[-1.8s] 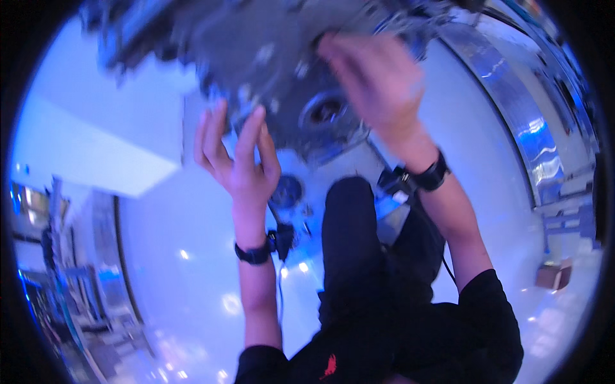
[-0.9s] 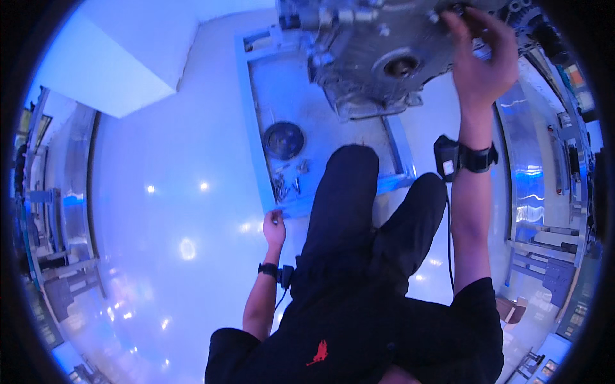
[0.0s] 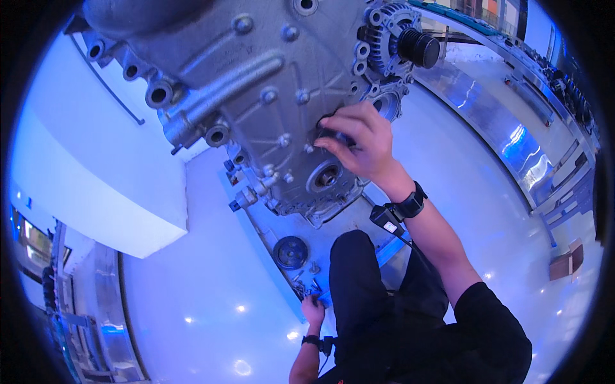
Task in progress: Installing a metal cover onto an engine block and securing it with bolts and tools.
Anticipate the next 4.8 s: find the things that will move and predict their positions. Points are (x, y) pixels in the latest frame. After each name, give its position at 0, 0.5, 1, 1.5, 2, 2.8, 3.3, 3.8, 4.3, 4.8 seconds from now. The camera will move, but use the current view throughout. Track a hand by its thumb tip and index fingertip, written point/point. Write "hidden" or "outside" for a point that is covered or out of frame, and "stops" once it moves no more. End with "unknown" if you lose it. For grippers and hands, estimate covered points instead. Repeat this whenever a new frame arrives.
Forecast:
left hand: (319, 300)/(318, 296) (319, 299)/(319, 295) (319, 299)/(319, 296) (319, 298)/(319, 296) (319, 298)/(320, 295) (319, 293)/(319, 292) (314, 296)/(313, 296) (350, 282)/(350, 287) (430, 216)/(427, 223) (440, 150)/(439, 156)
right hand: (324, 133)/(332, 122) (320, 135)/(332, 125) (328, 131)/(333, 120) (321, 132)/(329, 121) (319, 136)/(331, 125) (317, 131)/(328, 120) (344, 159)/(349, 151) (500, 268)/(495, 275) (582, 183)/(579, 184) (558, 133)/(557, 140)

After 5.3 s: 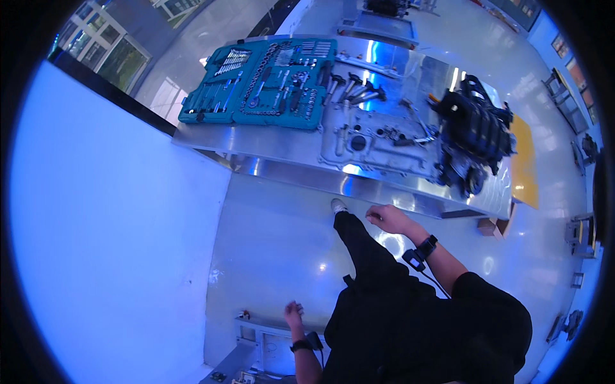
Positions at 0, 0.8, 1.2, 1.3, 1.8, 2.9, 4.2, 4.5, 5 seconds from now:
black-handled ratchet wrench: hidden (288, 123) (307, 103) (306, 103) (284, 126) (302, 156) (261, 110) (267, 113) (263, 102)
left hand: (299, 304)/(300, 302) (256, 227)/(259, 228) (241, 159)/(244, 160) (247, 140)/(250, 141) (278, 113)/(287, 113) (252, 130)/(254, 125) (263, 91)/(263, 99) (274, 97)/(270, 103) (272, 97)/(270, 94)
right hand: (368, 217)/(369, 215) (283, 127)/(287, 121) (313, 106)/(312, 106) (316, 106)/(313, 106) (290, 133)/(292, 127) (299, 150)/(304, 163) (307, 108)/(320, 108) (305, 109)/(316, 109) (298, 102)/(301, 96)

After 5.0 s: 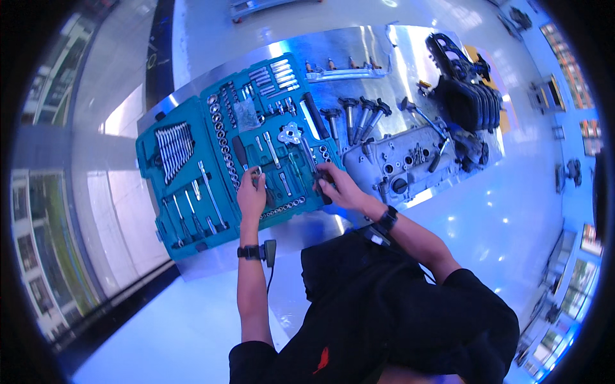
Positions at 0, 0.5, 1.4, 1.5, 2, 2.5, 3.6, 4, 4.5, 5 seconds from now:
black-handled socket driver: (320, 182) (378, 272) (490, 342) (493, 338) (485, 320) (461, 342) (451, 343) stops
chrome deep socket: (257, 175) (363, 284) (474, 349) (479, 344) (476, 325) (450, 350) (437, 351) stops
left hand: (268, 175)/(258, 169) (374, 283)/(356, 287) (474, 350)/(469, 352) (479, 345)/(475, 347) (478, 327)/(473, 326) (461, 340)/(456, 339) (440, 349)/(435, 349) (438, 348)/(433, 348) (437, 349)/(433, 348) (440, 349)/(439, 345)
right hand: (323, 180)/(319, 169) (377, 263)/(363, 264) (491, 326)/(478, 332) (494, 323)/(481, 331) (481, 316)/(478, 313) (458, 339)/(455, 337) (452, 341)/(449, 339) (452, 341)/(448, 339) (452, 343)/(451, 341) (456, 339)/(453, 337)

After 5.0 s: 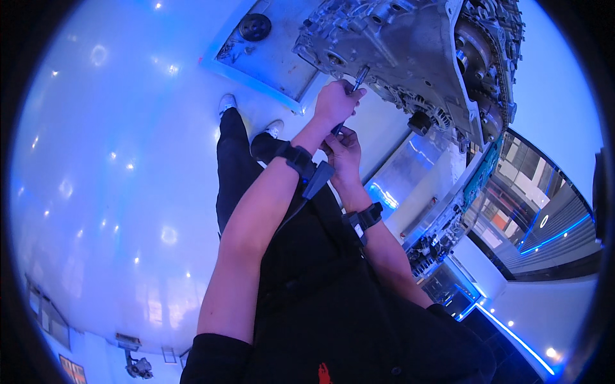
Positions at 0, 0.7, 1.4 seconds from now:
black-handled socket driver: (343, 113) (346, 114) (325, 110)
chrome deep socket: (361, 75) (363, 74) (345, 73)
left hand: (362, 87)/(357, 91) (360, 93)/(361, 92) (337, 112)/(332, 96)
right hand: (331, 129)/(335, 126) (349, 127)/(335, 126) (334, 119)/(317, 121)

